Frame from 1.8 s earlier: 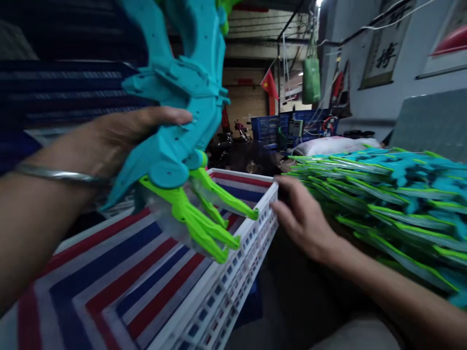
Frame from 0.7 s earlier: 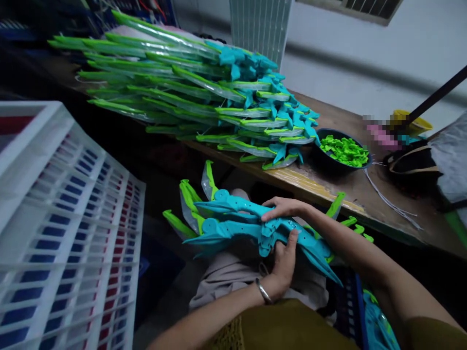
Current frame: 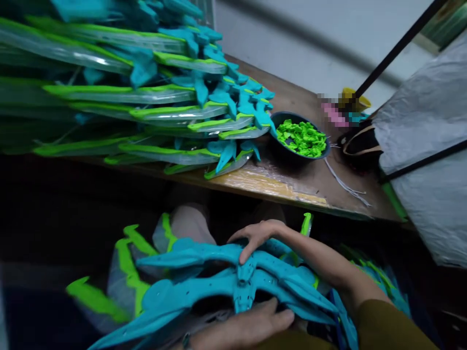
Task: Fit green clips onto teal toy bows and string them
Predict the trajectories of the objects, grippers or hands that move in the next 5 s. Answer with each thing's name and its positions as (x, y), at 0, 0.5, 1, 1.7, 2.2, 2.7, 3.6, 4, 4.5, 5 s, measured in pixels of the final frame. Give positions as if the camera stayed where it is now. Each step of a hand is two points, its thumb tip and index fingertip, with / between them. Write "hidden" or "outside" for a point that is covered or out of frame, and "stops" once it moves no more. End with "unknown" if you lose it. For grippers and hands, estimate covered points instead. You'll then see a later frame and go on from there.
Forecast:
teal toy bow with green tips: (247, 262) (249, 258) (256, 239) (247, 252) (247, 253) (255, 252) (255, 252) (254, 255) (232, 230) (206, 200)
bunch of teal toy bows: (244, 294) (251, 285) (247, 270) (250, 296) stops
small green clip: hidden hidden hidden (290, 142) (287, 174) (267, 249) (262, 257) (258, 262) hidden hidden
left hand: (296, 314)/(291, 309) (308, 319)/(293, 323) (239, 272)/(242, 235) (222, 261)/(234, 244) (240, 270)/(234, 258) (260, 257)/(251, 250) (262, 253)/(248, 262) (259, 258)/(249, 269) unknown
right hand: (239, 266)/(227, 242) (241, 264)/(228, 242) (257, 232)/(257, 220) (296, 146)/(290, 143) (291, 173)/(283, 166) (273, 254)/(267, 249) (262, 263)/(274, 247) (261, 265)/(264, 258) (298, 142)/(293, 142) (294, 143)/(293, 142)

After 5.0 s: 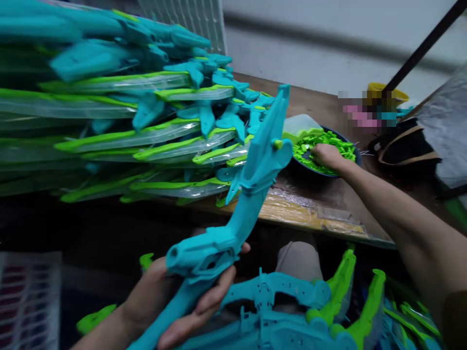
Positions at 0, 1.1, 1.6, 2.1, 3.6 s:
teal toy bow with green tips: (204, 261) (246, 285) (250, 292) (252, 318) hidden
small green clip: hidden (268, 297) (258, 316) (264, 341) hidden
left hand: (212, 249)/(248, 253) (247, 279)/(258, 330) (248, 283)/(256, 320) (249, 292)/(255, 310) unknown
right hand: (314, 156)/(313, 156) (276, 299)/(265, 284) (266, 324)/(261, 321) outside/(271, 348) (384, 197)/(378, 200)

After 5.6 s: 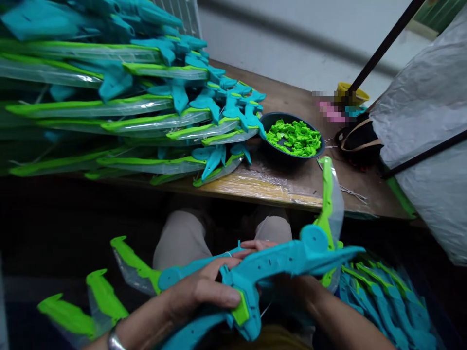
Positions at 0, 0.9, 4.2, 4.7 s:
teal toy bow with green tips: (239, 292) (241, 333) (227, 232) (257, 220)
bunch of teal toy bows: (212, 316) (229, 282) (242, 298) (242, 298)
small green clip: (240, 308) outside hidden hidden
white string: (233, 254) (237, 278) (322, 171) (310, 208)
left hand: (236, 304)/(252, 287) outside/(244, 315) (233, 238)/(241, 227) (266, 222)/(266, 220)
right hand: (253, 245)/(241, 251) (241, 246)/(249, 228) (326, 178)/(324, 182) (191, 200)/(189, 202)

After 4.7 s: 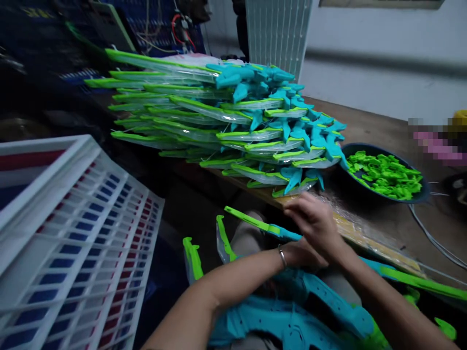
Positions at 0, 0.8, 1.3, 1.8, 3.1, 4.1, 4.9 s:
teal toy bow with green tips: (321, 248) (321, 271) (303, 272) (286, 276) (267, 274) (266, 269) (255, 263)
white string: (431, 269) (275, 224) (377, 290) (345, 285) (293, 241) (293, 244) (277, 246)
left hand: (332, 255)/(332, 253) (298, 261)/(304, 258) (258, 245)/(257, 240) (239, 254)/(242, 259) (203, 233)/(218, 232) (203, 232)/(215, 230) (176, 250)/(198, 250)
right hand: (287, 210)/(284, 211) (279, 220)/(275, 221) (266, 233)/(264, 237) (258, 246)/(260, 251) (217, 221)/(221, 228) (210, 222)/(216, 229) (202, 238)/(204, 247)

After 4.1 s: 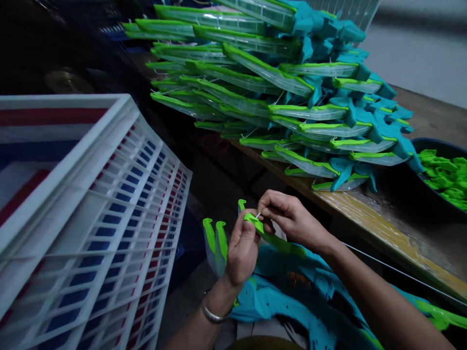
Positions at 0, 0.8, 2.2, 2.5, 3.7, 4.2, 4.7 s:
teal toy bow with green tips: (325, 277) (316, 270) hidden (333, 257) (290, 260) (310, 262) (306, 262)
white string: (379, 263) (360, 262) (350, 259) (363, 259) (390, 264) (277, 200) (378, 268)
left hand: (249, 219)/(258, 217) (226, 237)/(244, 238) unknown
right hand: (259, 210)/(264, 219) (255, 229)/(258, 240) (254, 245)/(246, 253) (253, 237)/(243, 242) (285, 204)/(270, 208) (298, 186)/(292, 185) (274, 213)/(273, 215)

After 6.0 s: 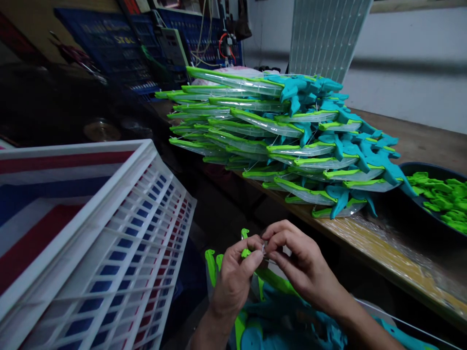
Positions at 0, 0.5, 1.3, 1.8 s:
teal toy bow with green tips: (314, 303) (320, 309) (323, 316) (327, 321)
white string: (387, 314) (391, 318) (376, 310) (377, 316)
left hand: (263, 250)/(263, 257) (264, 249)/(264, 254) (267, 249)/(264, 255) (262, 249)/(262, 247)
right hand: (269, 252)/(270, 259) (269, 247)/(271, 255) (277, 250)/(271, 253) (265, 257)/(260, 251)

